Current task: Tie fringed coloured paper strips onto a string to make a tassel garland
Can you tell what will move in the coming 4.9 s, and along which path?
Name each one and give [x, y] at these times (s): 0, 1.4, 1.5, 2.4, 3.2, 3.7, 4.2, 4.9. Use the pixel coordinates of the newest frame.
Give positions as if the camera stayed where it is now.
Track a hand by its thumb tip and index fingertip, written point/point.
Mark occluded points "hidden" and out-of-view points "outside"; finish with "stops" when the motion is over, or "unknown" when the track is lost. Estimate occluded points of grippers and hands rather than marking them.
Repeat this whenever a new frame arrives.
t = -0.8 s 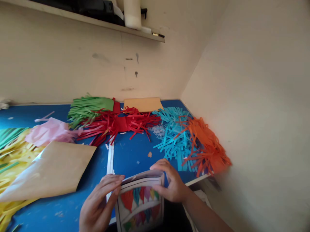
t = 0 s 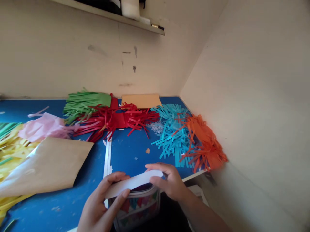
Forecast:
white garland packet with colourful bunting picture: [137, 198] [140, 203] [140, 203] [145, 199] [146, 199] [147, 196] [148, 195] [139, 205]
left hand: [126, 189]/[123, 179] [137, 184]/[138, 177] [137, 184]/[138, 176] [142, 186]/[143, 180] [145, 183]/[142, 181] [145, 184]/[144, 182] unknown
right hand: [149, 178]/[145, 169] [150, 177]/[144, 168] [150, 175]/[144, 169] [140, 180]/[144, 177] [148, 180]/[145, 174] [143, 181]/[145, 176] [151, 177]/[146, 174] [150, 180]/[146, 177]

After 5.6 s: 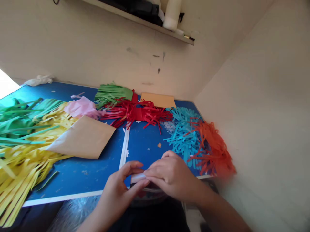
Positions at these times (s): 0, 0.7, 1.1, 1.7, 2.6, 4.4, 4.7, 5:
white garland packet with colourful bunting picture: [148, 193] [156, 183] [155, 188] [156, 190] [156, 193] [148, 187] stops
glossy tan paper sheet: [85, 138] [85, 138] [85, 138] [85, 138] [85, 138] [101, 134] [130, 148] [129, 156]
left hand: [144, 179]/[141, 170] [153, 176]/[147, 168] [158, 170]/[162, 159] [167, 176]/[168, 168] unknown
right hand: [149, 178]/[146, 180] [157, 172]/[155, 170] [164, 181]/[164, 158] [159, 184]/[164, 157] [160, 186]/[159, 166] [173, 148]/[168, 143] [140, 133]/[136, 127] [145, 137]/[142, 132]

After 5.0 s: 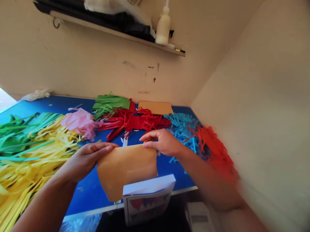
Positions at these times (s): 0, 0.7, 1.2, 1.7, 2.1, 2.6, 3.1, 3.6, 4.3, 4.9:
glossy tan paper sheet: [127, 168] [131, 174] [131, 174] [137, 172] [135, 174] [138, 168] [138, 169] [142, 170] [148, 172] [149, 172]
left hand: [114, 147]/[118, 149] [134, 156]/[137, 159] [137, 156]/[139, 155] [136, 156]/[140, 157] [138, 156]/[141, 158] [138, 156]/[139, 157] [136, 157]/[138, 158] [135, 159]/[140, 160] [145, 162]/[148, 162] [149, 164]/[147, 165]
right hand: [142, 147]/[139, 142] [141, 153]/[136, 153] [142, 155]/[144, 152] [143, 155]/[142, 154] [149, 159]/[143, 161] [155, 153]/[155, 128] [154, 157]/[161, 126] [157, 155]/[163, 127] [152, 162]/[153, 142] [153, 163]/[154, 144]

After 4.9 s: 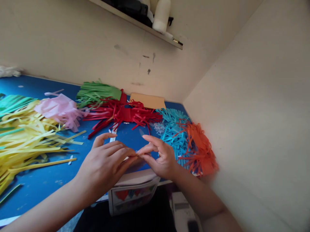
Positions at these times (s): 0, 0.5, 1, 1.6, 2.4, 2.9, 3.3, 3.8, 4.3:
white garland packet with colourful bunting picture: [133, 194] [133, 194] [133, 194] [133, 194] [180, 196] [177, 188] [181, 192] stops
glossy tan paper sheet: [137, 164] [132, 155] [126, 158] [124, 133] [122, 107] stops
left hand: [136, 156]/[134, 157] [119, 164]/[130, 163] [74, 173]/[92, 170] unknown
right hand: [141, 155]/[143, 136] [151, 162]/[148, 162] [161, 173]/[157, 177] [166, 195]/[172, 145] [191, 198]/[212, 165] [205, 221]/[199, 210] [199, 203]/[193, 199] [200, 200]/[194, 199] [195, 197]/[194, 200]

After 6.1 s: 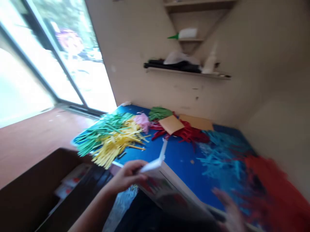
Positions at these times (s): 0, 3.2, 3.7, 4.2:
right hand: [214, 214]/[216, 192] [239, 220]/[234, 220] outside outside

